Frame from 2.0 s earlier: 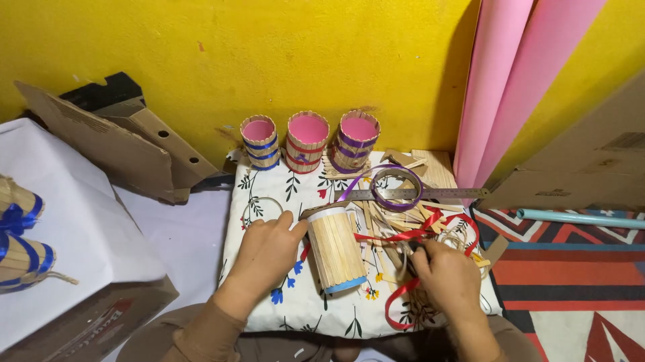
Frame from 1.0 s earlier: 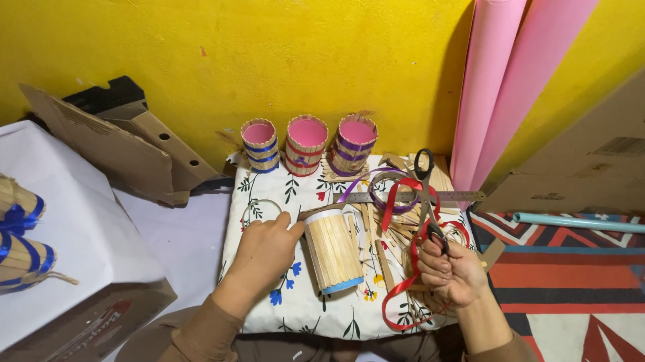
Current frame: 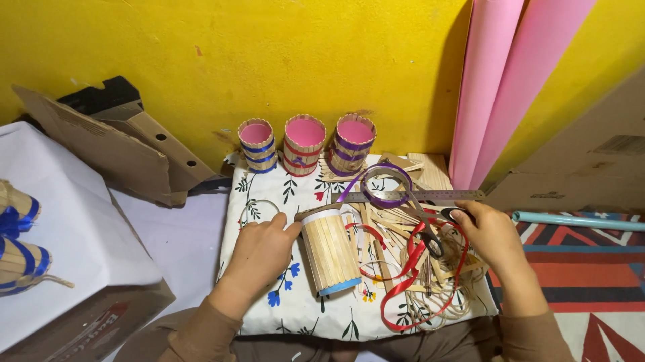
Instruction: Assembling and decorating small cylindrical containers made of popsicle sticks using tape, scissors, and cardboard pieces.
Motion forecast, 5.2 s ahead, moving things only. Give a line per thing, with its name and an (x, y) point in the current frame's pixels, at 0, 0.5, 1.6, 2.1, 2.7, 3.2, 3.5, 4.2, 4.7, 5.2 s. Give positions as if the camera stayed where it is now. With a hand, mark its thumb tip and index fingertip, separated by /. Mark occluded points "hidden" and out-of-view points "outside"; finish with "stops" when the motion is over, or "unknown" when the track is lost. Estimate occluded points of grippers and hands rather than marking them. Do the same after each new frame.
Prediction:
black-handled scissors: (428, 221) (424, 224) (330, 272) (373, 268) (377, 260) (353, 268) (352, 269) (344, 279) (348, 276) (350, 274)
popsicle-stick cylinder with cardboard base: (331, 249) (331, 249) (335, 244) (346, 246) (349, 244) (348, 245) (349, 249) (348, 251) stops
left hand: (284, 237)/(293, 226) (285, 238)/(294, 223) (296, 222)/(302, 212) (307, 225)/(309, 216) (315, 225)/(318, 213) (315, 226)/(317, 213) (314, 227)/(318, 215) (307, 231)/(310, 226) (301, 236)/(305, 228) (300, 235)/(305, 228)
right hand: (458, 215)/(459, 205) (438, 247)/(448, 216) (339, 276)/(319, 289) (373, 291)/(371, 280) (384, 269)/(370, 274) (367, 275)/(344, 279) (363, 277)/(343, 276) (357, 288)/(335, 291) (357, 285)/(342, 287) (355, 285)/(344, 285)

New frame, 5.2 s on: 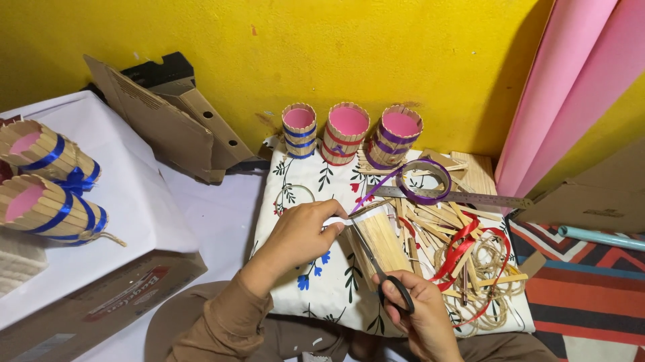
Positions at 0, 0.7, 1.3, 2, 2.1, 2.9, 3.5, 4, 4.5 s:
black-handled scissors: (381, 271) (395, 260) (400, 256) (401, 237) (400, 236) (403, 235) (402, 229) (401, 227) (402, 233)
left hand: (336, 227)/(341, 220) (334, 233)/(341, 222) (333, 233)/(341, 224) (335, 243)/(338, 233) (338, 244)/(340, 233) (341, 239)/(346, 230) (342, 236)/(346, 229) stops
right hand: (386, 283)/(374, 282) (400, 268)/(388, 271) (407, 259)/(397, 267) (406, 241)/(411, 250) (406, 238)/(412, 248) (407, 235)/(417, 247) (405, 223)/(411, 241) (401, 219)/(405, 242) (404, 231)/(415, 246)

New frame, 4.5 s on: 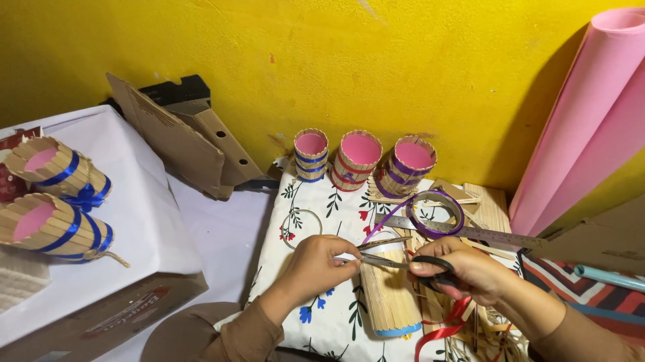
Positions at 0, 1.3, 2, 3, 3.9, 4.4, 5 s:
black-handled scissors: (411, 266) (458, 298) hidden hidden hidden hidden hidden
popsicle-stick cylinder with cardboard base: (390, 287) (389, 278) (400, 245) (390, 248) (383, 251) (378, 248) (387, 250)
white tape roll: (343, 257) (327, 218) stops
left hand: (352, 267)/(357, 262) (337, 244)/(343, 238) (383, 215)/(380, 191) (383, 223)/(389, 213) (383, 222)/(386, 230) (377, 218)/(384, 211) (385, 231)/(386, 199)
right hand: (414, 264)/(424, 281) (386, 288)/(409, 243) (403, 255)/(421, 211) (411, 248)/(407, 219) (412, 236)/(429, 204) (411, 232)/(416, 212) (484, 248)/(480, 251)

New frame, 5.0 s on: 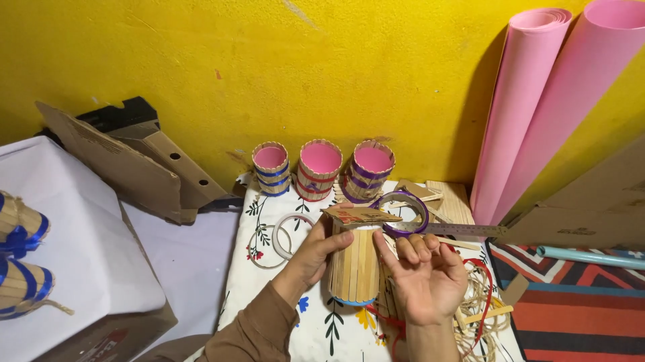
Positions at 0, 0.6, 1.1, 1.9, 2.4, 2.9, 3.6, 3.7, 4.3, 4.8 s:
popsicle-stick cylinder with cardboard base: (355, 258) (359, 259) (355, 260) (354, 261) (356, 261) (358, 260) (358, 258) (359, 257) (356, 242) (356, 240)
left hand: (350, 239)/(351, 206) (355, 244)/(352, 207) (352, 239)/(350, 210) (351, 243)/(348, 208) (353, 245)/(348, 208) (357, 246)/(350, 209) (355, 244)/(348, 209) (357, 247)/(348, 207) (358, 258)/(340, 200) (362, 255)/(339, 200)
right hand: (444, 244)/(440, 249) (449, 246)/(444, 251) (390, 243)/(391, 235) (434, 245)/(433, 248) (440, 245)/(440, 249) (438, 254)/(432, 256) (403, 257)/(397, 257) (392, 250)/(397, 240) (371, 242)/(372, 238) (372, 242)/(373, 236)

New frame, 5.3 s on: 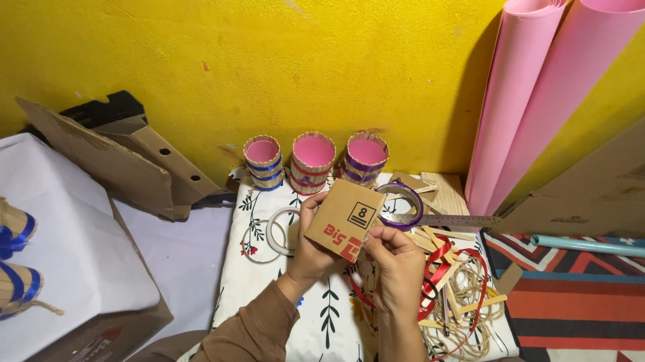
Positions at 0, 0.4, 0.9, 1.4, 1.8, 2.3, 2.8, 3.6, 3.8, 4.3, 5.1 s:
left hand: (357, 248)/(329, 194) (357, 249)/(326, 196) (357, 249)/(326, 196) (356, 248)/(327, 196) (356, 251)/(328, 195) (358, 249)/(337, 199) stops
right hand: (368, 240)/(369, 232) (369, 242)/(373, 231) (368, 242)/(372, 233) (368, 244)/(371, 234) (365, 241)/(370, 230) (365, 243)/(368, 231) (367, 230)/(369, 220) (368, 230)/(369, 227) (362, 232)/(361, 234) (364, 227)/(370, 221) (367, 227)/(370, 221)

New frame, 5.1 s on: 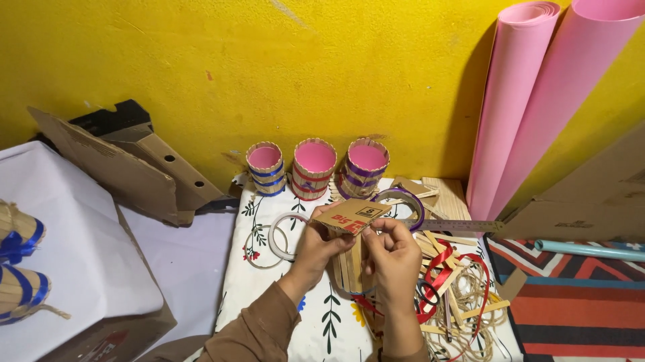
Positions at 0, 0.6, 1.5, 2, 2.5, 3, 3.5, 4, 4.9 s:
left hand: (353, 242)/(342, 205) (352, 244)/(341, 204) (354, 244)/(343, 205) (354, 243)/(344, 207) (356, 245)/(343, 205) (354, 253)/(346, 207) (358, 251)/(345, 208) (356, 247)/(344, 206) (349, 242)/(330, 196)
right hand: (368, 232)/(371, 226) (367, 233)/(370, 231) (367, 234)/(369, 233) (376, 235)/(375, 232) (375, 233)/(373, 232) (382, 236)/(379, 238) (382, 236)/(379, 235) (378, 234)/(378, 233) (351, 247)/(354, 245)

